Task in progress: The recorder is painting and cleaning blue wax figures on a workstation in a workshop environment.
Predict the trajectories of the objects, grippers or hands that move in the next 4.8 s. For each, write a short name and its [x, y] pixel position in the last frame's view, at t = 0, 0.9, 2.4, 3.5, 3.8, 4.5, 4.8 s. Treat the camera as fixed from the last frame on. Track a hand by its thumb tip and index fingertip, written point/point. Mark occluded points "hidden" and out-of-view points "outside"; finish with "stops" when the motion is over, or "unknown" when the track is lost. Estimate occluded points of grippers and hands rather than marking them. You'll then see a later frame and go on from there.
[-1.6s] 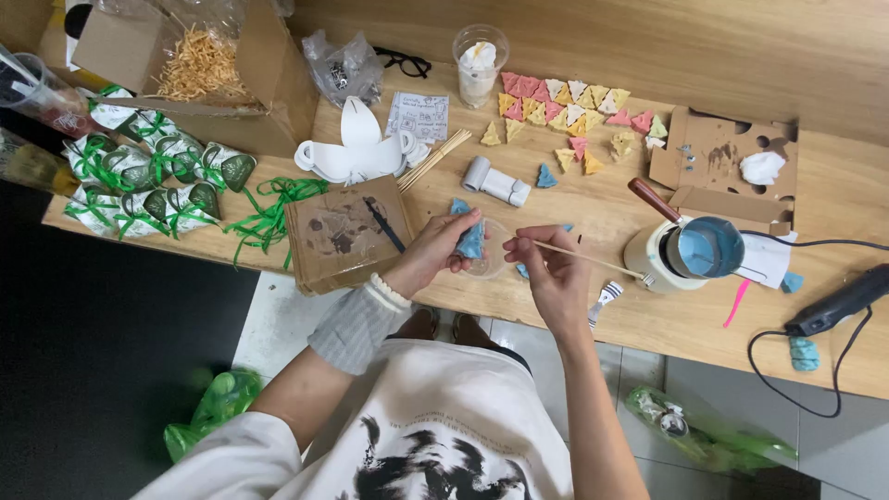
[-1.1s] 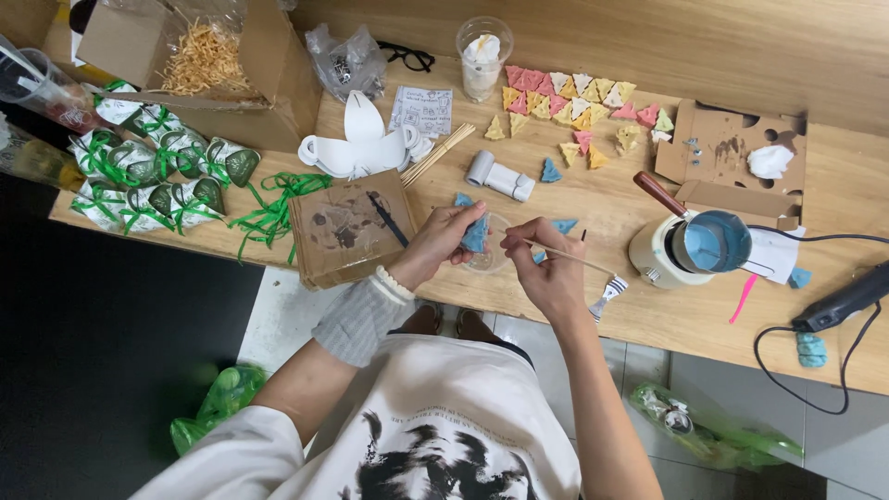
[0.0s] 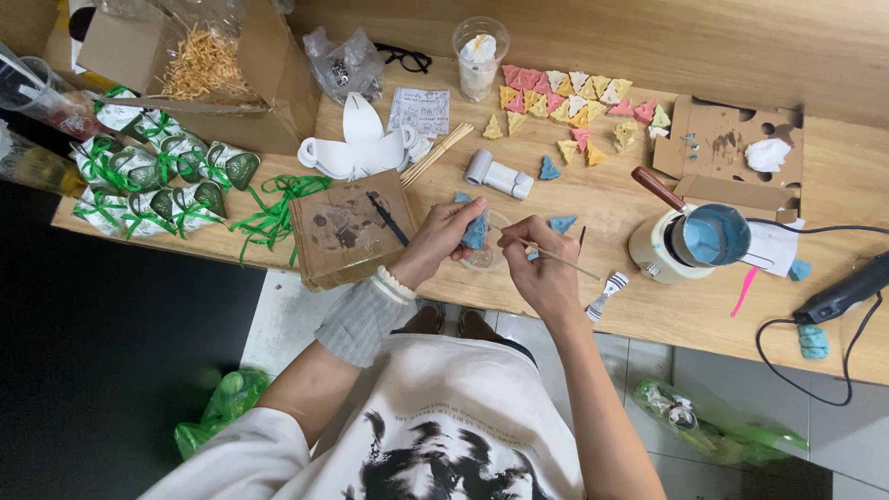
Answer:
blue triangular wax figure: [475, 231] [478, 224] [479, 220] [485, 219] stops
left hand: [481, 200]/[487, 230] [479, 193]/[487, 219] [482, 188]/[487, 214] [478, 194]/[496, 211] stops

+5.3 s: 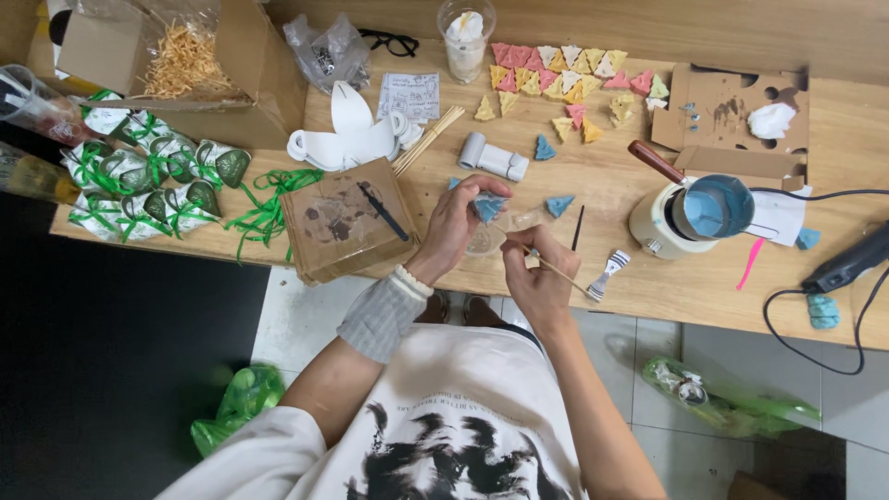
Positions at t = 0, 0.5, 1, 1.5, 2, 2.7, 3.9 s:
blue triangular wax figure: [488, 207] [487, 210] [489, 211] [481, 221] [483, 221] [485, 225] [485, 216]
wooden skewer: [547, 264] [545, 262] [543, 264] [555, 250] [542, 240] [549, 243] [542, 252]
left hand: [471, 187]/[498, 191] [471, 188]/[498, 192] [472, 188]/[499, 192] [474, 186]/[496, 205] [478, 187]/[502, 204] [482, 191]/[510, 212] [481, 185]/[508, 203]
right hand: [514, 238]/[513, 239] [517, 239]/[512, 238] [511, 240]/[511, 240] [518, 232]/[513, 229] [510, 223]/[503, 219] [517, 231]/[510, 228] [510, 231]/[507, 229]

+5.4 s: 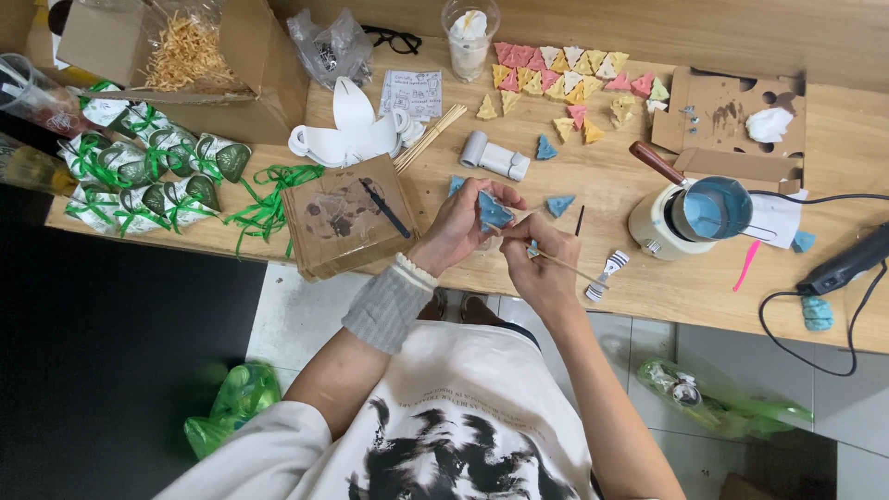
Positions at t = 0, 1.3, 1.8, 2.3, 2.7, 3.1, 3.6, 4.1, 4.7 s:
blue triangular wax figure: [492, 212] [468, 211] [476, 212] [475, 224] [478, 227] [480, 226] [484, 224] stops
wooden skewer: [549, 257] [582, 226] [599, 206] stops
black paintbrush: [579, 222] [579, 222] [562, 228] [532, 264] [550, 300] [573, 303] [591, 303] [600, 298] [636, 307]
left hand: [485, 178]/[511, 198] [453, 186]/[475, 191] [460, 188]/[479, 194] [480, 195]/[484, 214] [484, 199]/[484, 216] [487, 201]/[487, 218] [491, 209]/[499, 215] [494, 216]/[505, 215] [476, 192]/[498, 206]
right hand: [517, 238]/[510, 236] [571, 230]/[579, 252] [573, 249]/[581, 248] [519, 231]/[521, 233] [520, 240]/[523, 244] [522, 244]/[524, 245] [524, 250]/[524, 250] [523, 250]/[522, 250] [537, 243]/[535, 243]

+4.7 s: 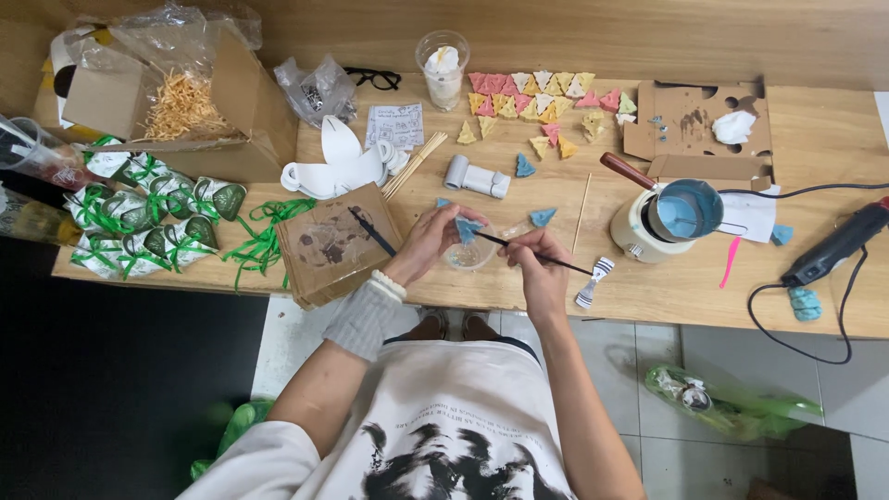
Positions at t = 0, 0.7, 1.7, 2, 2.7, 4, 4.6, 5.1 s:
black paintbrush: [531, 253] [516, 251] [519, 253] [511, 254] [512, 250] [519, 250] [512, 263] [506, 259]
left hand: [453, 206]/[475, 217] [463, 205]/[482, 217] [473, 220]/[482, 227] [462, 203]/[477, 219] [464, 204]/[470, 231] [474, 213]/[479, 227] [457, 199]/[475, 219] [450, 201]/[475, 215]
right hand: [514, 248]/[512, 248] [502, 245]/[499, 247] [500, 248]/[499, 249] [501, 250]/[498, 251] [497, 242]/[500, 242] [503, 244]/[502, 245] [497, 260]/[494, 256] [481, 248]/[479, 244]

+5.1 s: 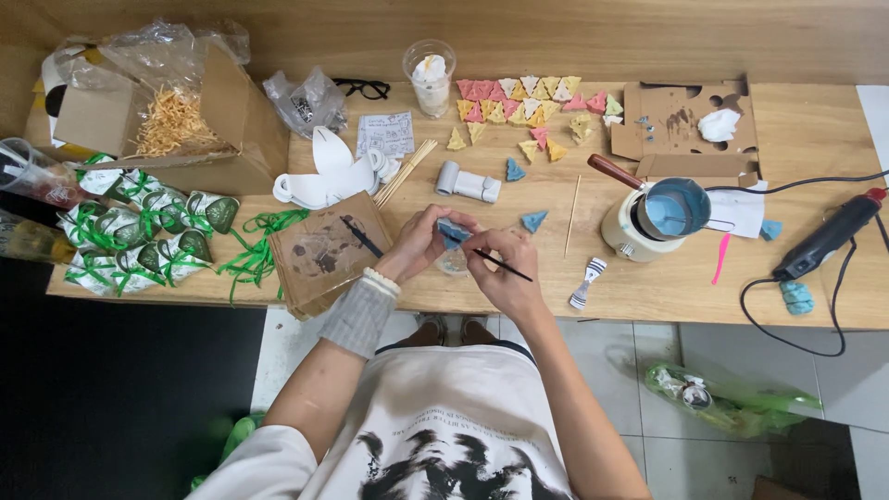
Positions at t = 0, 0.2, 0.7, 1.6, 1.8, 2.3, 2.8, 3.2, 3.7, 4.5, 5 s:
blue triangular wax figure: [453, 232] [456, 232] [458, 231] [453, 229] [450, 244] [438, 254] [437, 259] [428, 242] [362, 240] [346, 254] [400, 239]
black paintbrush: [500, 264] [498, 261] [495, 261] [516, 256] [532, 259] [491, 237] [476, 233] [492, 203] [419, 221] [424, 259] [516, 233]
small clear plastic cup: [456, 254] [456, 254] [456, 254] [456, 254] [480, 271] [448, 280] [439, 280] [469, 290] [423, 234] [453, 219] [447, 228]
left hand: [444, 208]/[469, 221] [451, 208]/[470, 219] [457, 208]/[475, 223] [452, 214]/[465, 222] [446, 225]/[460, 233] [425, 237]/[439, 238] [425, 246]/[439, 242] [407, 227]/[433, 224] [334, 228]/[369, 223] [318, 241]/[350, 235] [379, 221]/[411, 219]
right hand: [474, 253]/[473, 249] [472, 254]/[471, 249] [481, 257]/[478, 252] [503, 259]/[497, 253] [519, 259]/[513, 254] [481, 238]/[476, 234] [472, 227]/[471, 220] [474, 222]/[488, 204] [431, 233]/[416, 208] [439, 280]/[419, 267] [524, 228]/[513, 222]

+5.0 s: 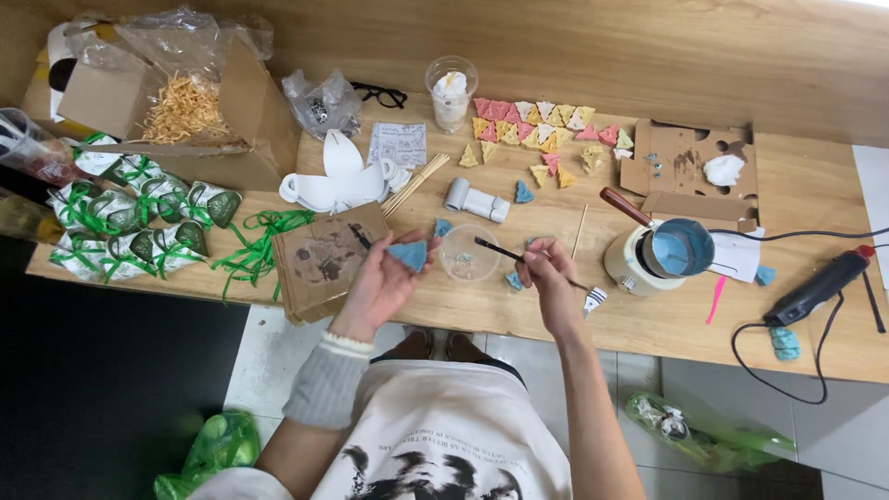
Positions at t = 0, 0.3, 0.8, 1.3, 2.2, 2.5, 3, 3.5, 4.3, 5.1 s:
blue triangular wax figure: [408, 254] [444, 244] [455, 239] [475, 238] [466, 235] [467, 234] [470, 237] [471, 234] [474, 233] [490, 230]
black paintbrush: [529, 261] [529, 258] [571, 270] [565, 264] stops
clear wax mold: hidden hidden hidden [473, 238] [464, 235] [465, 234] [469, 237] [470, 235] [472, 232] [447, 224]
left hand: [389, 234]/[421, 235] [428, 219]/[458, 225] [435, 213]/[466, 220] [464, 222]/[478, 232] [450, 227]/[472, 219] [454, 224]/[477, 220] [460, 225]/[482, 224] [460, 222]/[478, 226] [467, 218]/[483, 225] [433, 208]/[459, 211]
right hand: [534, 255]/[524, 248] [530, 253]/[530, 258] [569, 301]/[568, 263] [474, 254]/[486, 235] [471, 251]/[482, 233] [479, 246]/[481, 235] [482, 246]/[487, 243] [477, 242]/[486, 234] [488, 239]/[494, 239] [501, 234]/[504, 237]

